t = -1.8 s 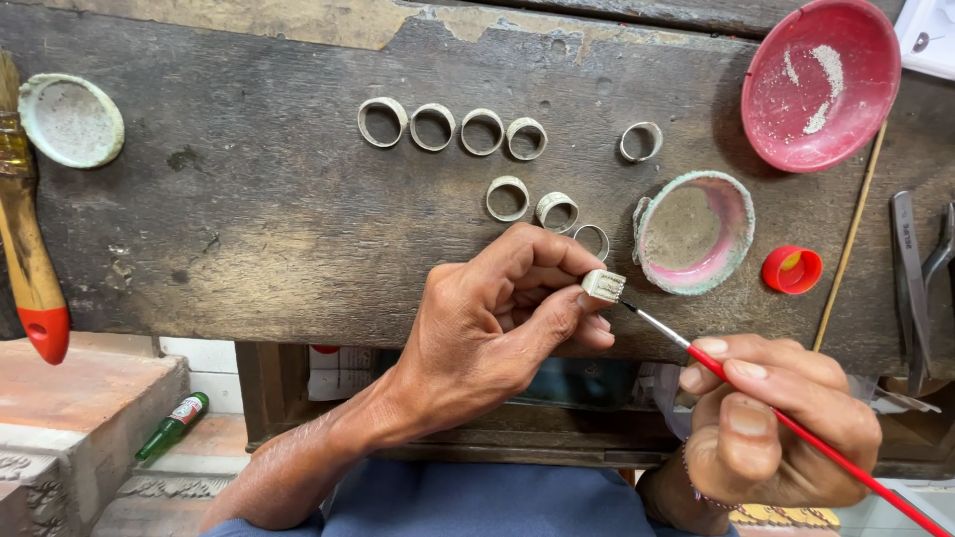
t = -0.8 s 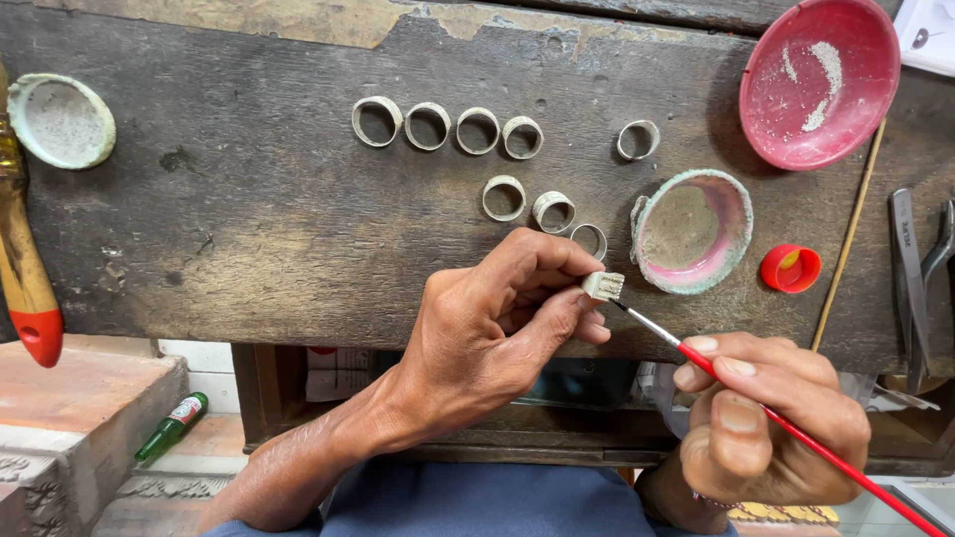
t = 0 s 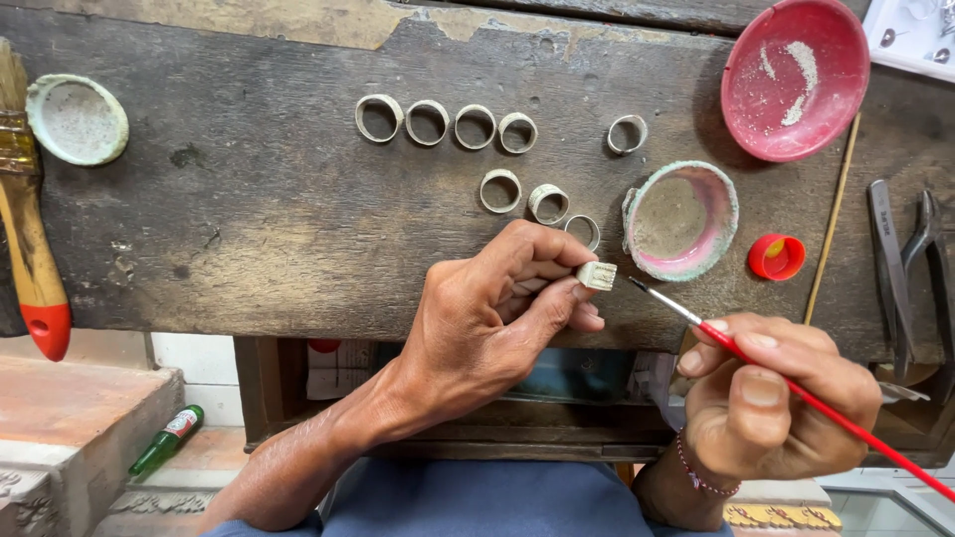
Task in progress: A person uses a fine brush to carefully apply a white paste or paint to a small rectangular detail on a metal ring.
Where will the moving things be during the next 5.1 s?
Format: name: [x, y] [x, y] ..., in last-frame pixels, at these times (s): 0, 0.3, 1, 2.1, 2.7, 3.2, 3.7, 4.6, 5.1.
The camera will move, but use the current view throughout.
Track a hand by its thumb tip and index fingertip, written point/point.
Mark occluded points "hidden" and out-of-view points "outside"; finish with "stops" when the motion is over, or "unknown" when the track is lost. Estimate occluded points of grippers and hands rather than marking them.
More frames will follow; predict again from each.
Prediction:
wide patterned silver ring: [597, 276] [593, 289] [590, 301] [595, 291] stops
fine red-handled paintbrush: [792, 388] [800, 389] [819, 358] [798, 319] [797, 324] [795, 396] [777, 396] stops
left hand: [580, 286]/[582, 272] [585, 295]/[583, 284] [588, 309]/[586, 290] [576, 293]/[587, 274] [577, 295]/[587, 275] stops
right hand: [761, 369]/[761, 348] [762, 366]/[761, 348] [788, 337]/[775, 312] [768, 290]/[758, 279] [773, 299]/[751, 285] [787, 385]/[771, 361] [742, 376]/[738, 355] [749, 377]/[742, 355] [751, 379]/[746, 357]

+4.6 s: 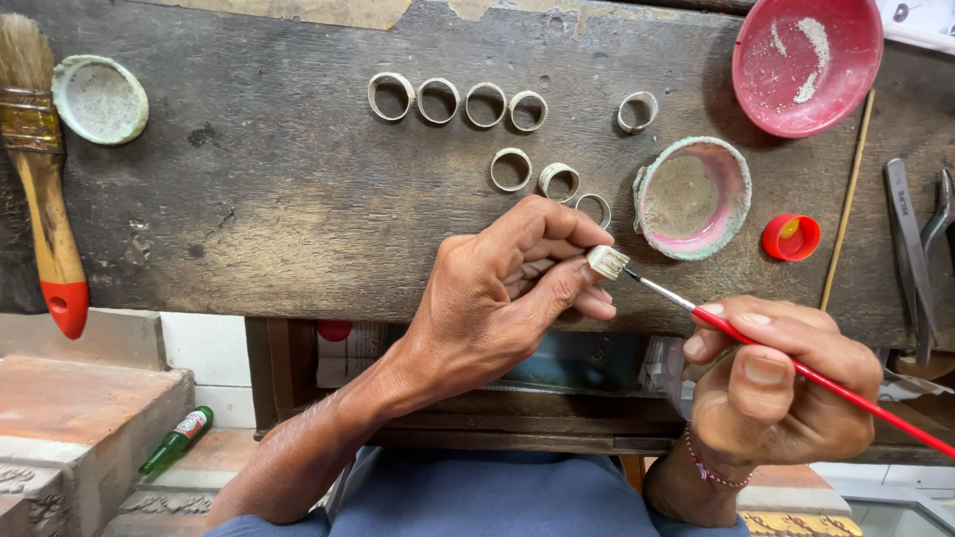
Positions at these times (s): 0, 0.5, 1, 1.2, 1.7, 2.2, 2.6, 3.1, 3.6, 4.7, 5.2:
fine red-handled paintbrush: [792, 364] [791, 365] [788, 363] [787, 362] [797, 369] [796, 401] [788, 408] [785, 403] stops
right hand: [766, 348]/[757, 330] [767, 349]/[761, 332] [758, 344]/[750, 328] [758, 344]/[753, 328] [769, 349]/[762, 325] [765, 369]/[758, 332] [751, 375]/[743, 354] [740, 366]/[736, 344] [739, 365]/[735, 343] [740, 363]/[733, 343] [751, 372]/[746, 351]

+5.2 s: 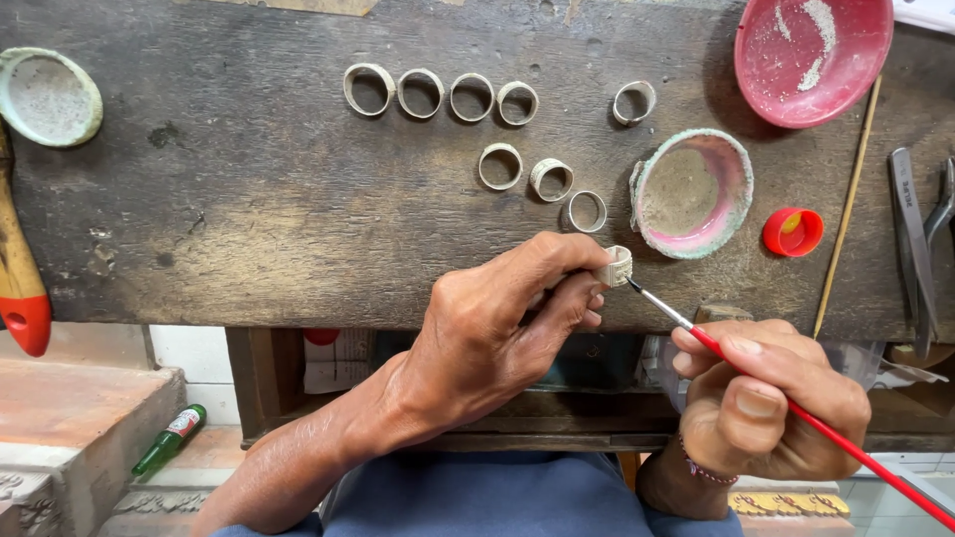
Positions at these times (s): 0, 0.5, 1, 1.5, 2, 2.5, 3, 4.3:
wide patterned silver ring: [615, 267] [616, 265] [618, 282] [618, 279] [641, 311] [639, 306] [637, 313] [631, 308]
fine red-handled paintbrush: [789, 406] [796, 406] [761, 344] [751, 339] [731, 333] [719, 336] [718, 354] [715, 336]
left hand: [594, 284]/[601, 269] [595, 282]/[601, 271] [614, 302]/[604, 276] [617, 306]/[599, 279] [628, 332]/[627, 303] [625, 322]/[629, 297] [626, 324]/[634, 300] [611, 309]/[629, 291]
right hand: [754, 376]/[748, 354] [762, 379]/[758, 357] [724, 341]/[748, 300] [706, 332]/[735, 294] [660, 348]/[710, 289] [653, 325]/[695, 293] [660, 329]/[701, 296] [651, 327]/[698, 295]

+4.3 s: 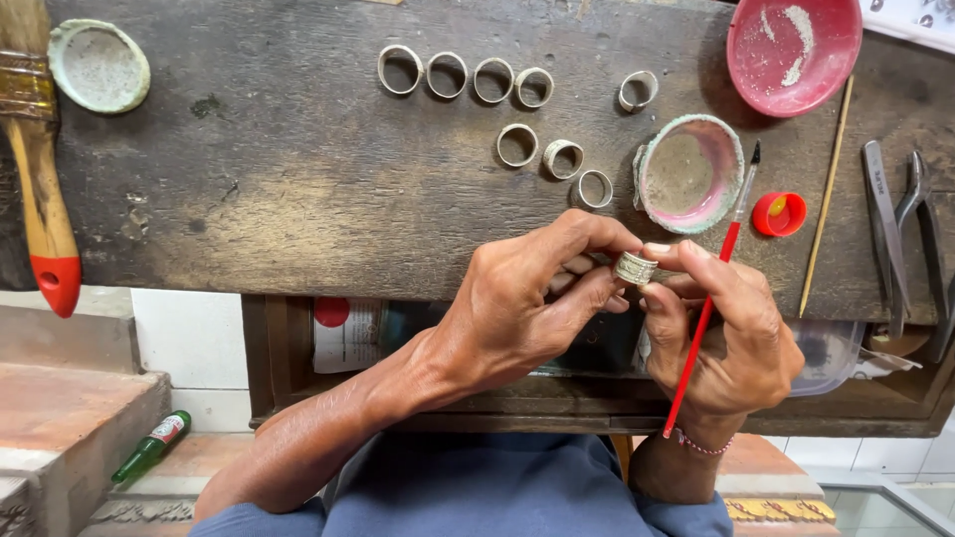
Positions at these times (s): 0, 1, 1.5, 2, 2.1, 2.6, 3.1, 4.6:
wide patterned silver ring: [636, 268] [632, 266] [634, 256] [627, 238] stops
fine red-handled paintbrush: [712, 291] [720, 285] [791, 315] [834, 271] [830, 264] [813, 255] [815, 257] [814, 320]
left hand: [617, 271]/[635, 252] [621, 273]/[628, 252] [623, 262]/[634, 240] [609, 247]/[623, 222] [609, 246]/[622, 222] [607, 243]/[624, 219] [612, 242]/[623, 221] [611, 250]/[619, 228]
right hand: [654, 287]/[696, 255] [660, 283]/[707, 250] [765, 290]/[789, 237] [795, 246]/[781, 238] [796, 237]/[780, 236] [772, 230]/[765, 231] [789, 236]/[775, 236] [777, 298]/[760, 290]

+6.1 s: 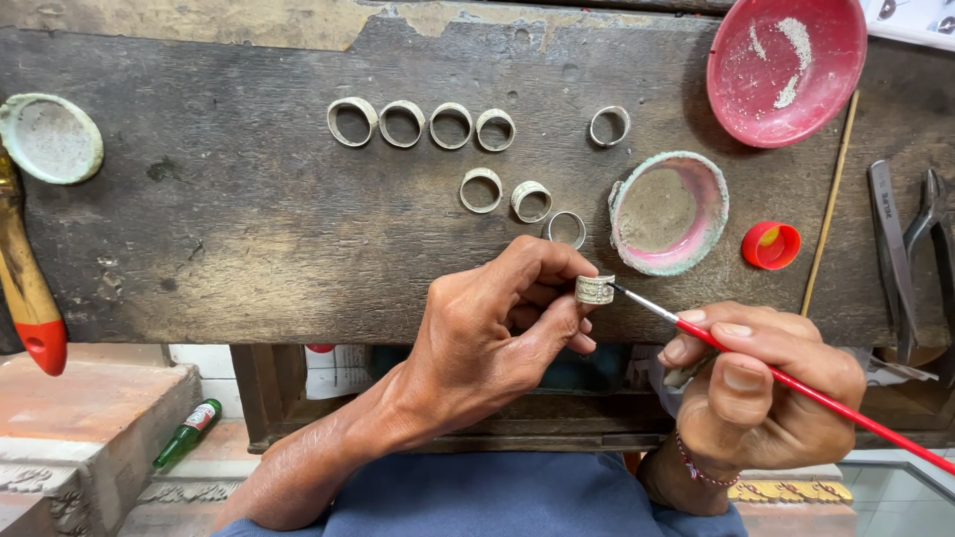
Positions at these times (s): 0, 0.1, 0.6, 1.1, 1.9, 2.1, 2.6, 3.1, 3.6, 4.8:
fine red-handled paintbrush: [783, 379] [783, 378] [785, 386] [810, 332] [795, 325] [794, 320] [804, 363] [789, 398] [788, 394] [787, 390]
right hand: [742, 356]/[732, 338] [742, 356]/[735, 338] [743, 363]/[744, 345] [761, 298]/[760, 288] [747, 288]/[746, 280] [745, 290]/[746, 280] [802, 354]/[791, 345] [750, 367]/[745, 353] [746, 365]/[743, 350] [746, 359]/[742, 347]

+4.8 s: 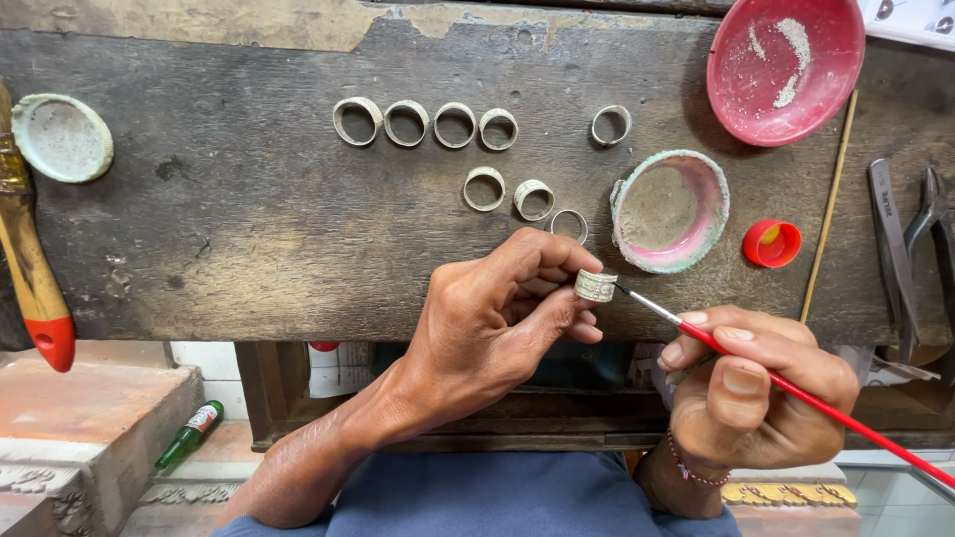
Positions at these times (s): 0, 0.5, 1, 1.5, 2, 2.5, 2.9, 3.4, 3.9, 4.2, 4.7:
fine red-handled paintbrush: [785, 385] [786, 386] [782, 385] [783, 384] [787, 384] [814, 349] [807, 311] [802, 311] [800, 310] [810, 330] [792, 384]
right hand: [744, 354]/[741, 343] [746, 360]/[743, 347] [743, 352]/[739, 342] [740, 356]/[738, 342] [746, 355]/[740, 341] [771, 323]/[766, 312] [752, 277]/[755, 267] [743, 276]/[743, 266] [747, 277]/[747, 267] [786, 316]/[776, 308] [753, 360]/[750, 344]

